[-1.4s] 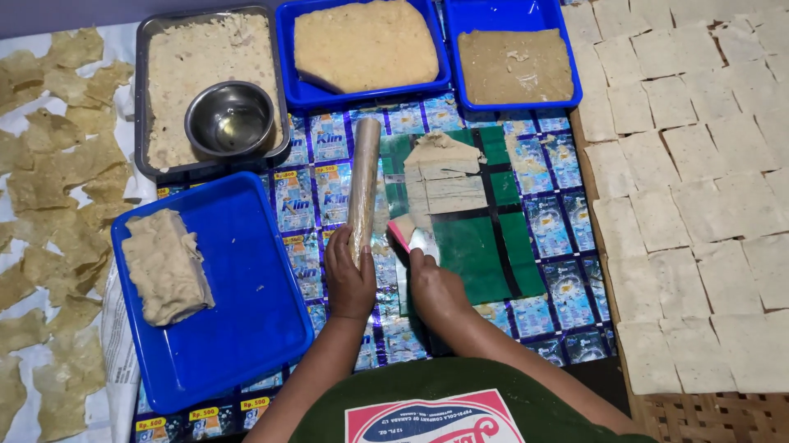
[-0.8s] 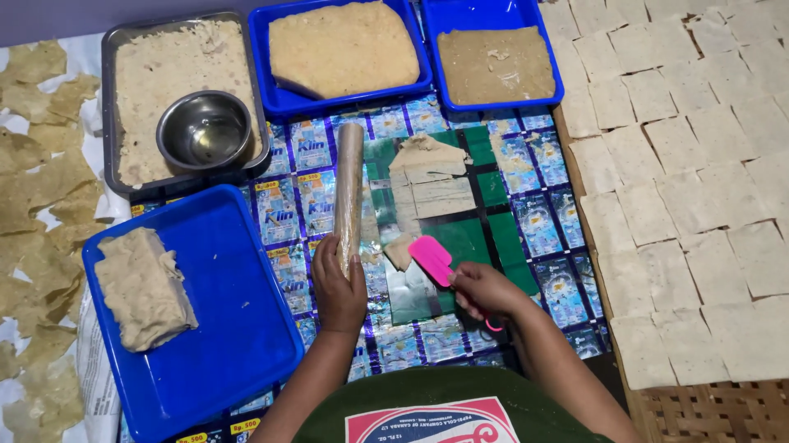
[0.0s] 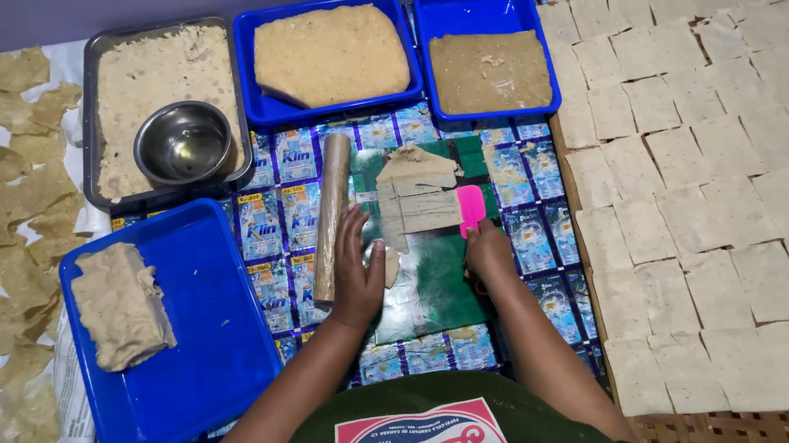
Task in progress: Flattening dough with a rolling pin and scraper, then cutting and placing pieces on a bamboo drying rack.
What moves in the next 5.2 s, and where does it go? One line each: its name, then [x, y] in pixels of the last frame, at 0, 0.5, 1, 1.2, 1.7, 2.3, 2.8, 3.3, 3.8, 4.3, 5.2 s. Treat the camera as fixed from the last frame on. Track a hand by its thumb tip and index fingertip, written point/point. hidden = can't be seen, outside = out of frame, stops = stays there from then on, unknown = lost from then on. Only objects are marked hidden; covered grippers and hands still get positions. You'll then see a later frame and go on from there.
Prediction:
pink plastic spatula: [472, 229] [458, 228] [426, 236] [445, 229] [469, 227] [445, 252] [429, 240] [469, 234] [472, 248] stops
rectangular cut dough piece: [430, 210] [431, 211] [418, 215] [417, 216] [416, 214] [419, 214] [421, 213] [392, 215] [475, 272] [583, 393] outside
left hand: [379, 242]/[370, 213] [397, 211]/[409, 194] [376, 217]/[397, 200] [366, 217]/[388, 205] [359, 205]/[374, 200] [411, 180]/[423, 176] [394, 204]/[407, 200] [353, 207]/[384, 202] [424, 242]/[459, 252] [560, 371]/[567, 361] outside
right hand: [468, 232]/[474, 230] [457, 244]/[463, 238] [434, 269]/[436, 245] [450, 256]/[453, 236] [474, 257]/[473, 235] [448, 256]/[445, 242] [436, 261]/[435, 242] [464, 266]/[475, 242] [558, 274]/[519, 274] [682, 431]/[641, 415] outside

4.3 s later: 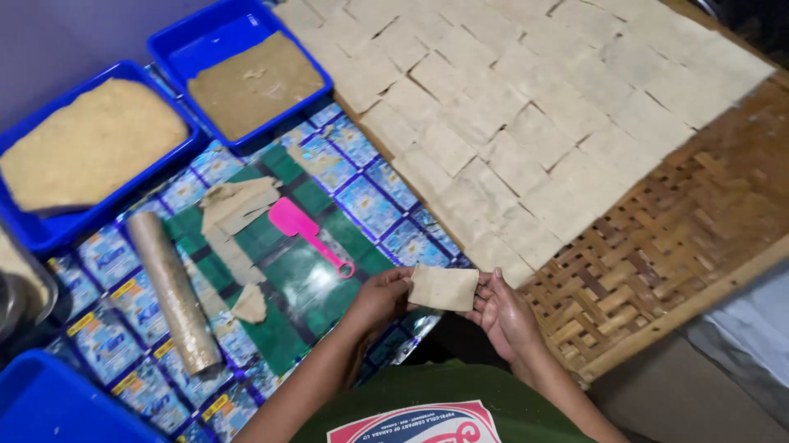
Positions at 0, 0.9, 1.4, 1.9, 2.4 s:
rectangular cut dough piece: [444, 288] [566, 319] [557, 320] [563, 312] [555, 306]
left hand: [410, 282]/[417, 272] [532, 304]/[538, 288] [532, 303]/[532, 283] [534, 291]/[536, 280] [529, 289]/[532, 279]
right hand: [499, 270]/[472, 277] [621, 335]/[595, 325] [609, 343]/[588, 333] [607, 332]/[593, 324] [595, 325]/[582, 320]

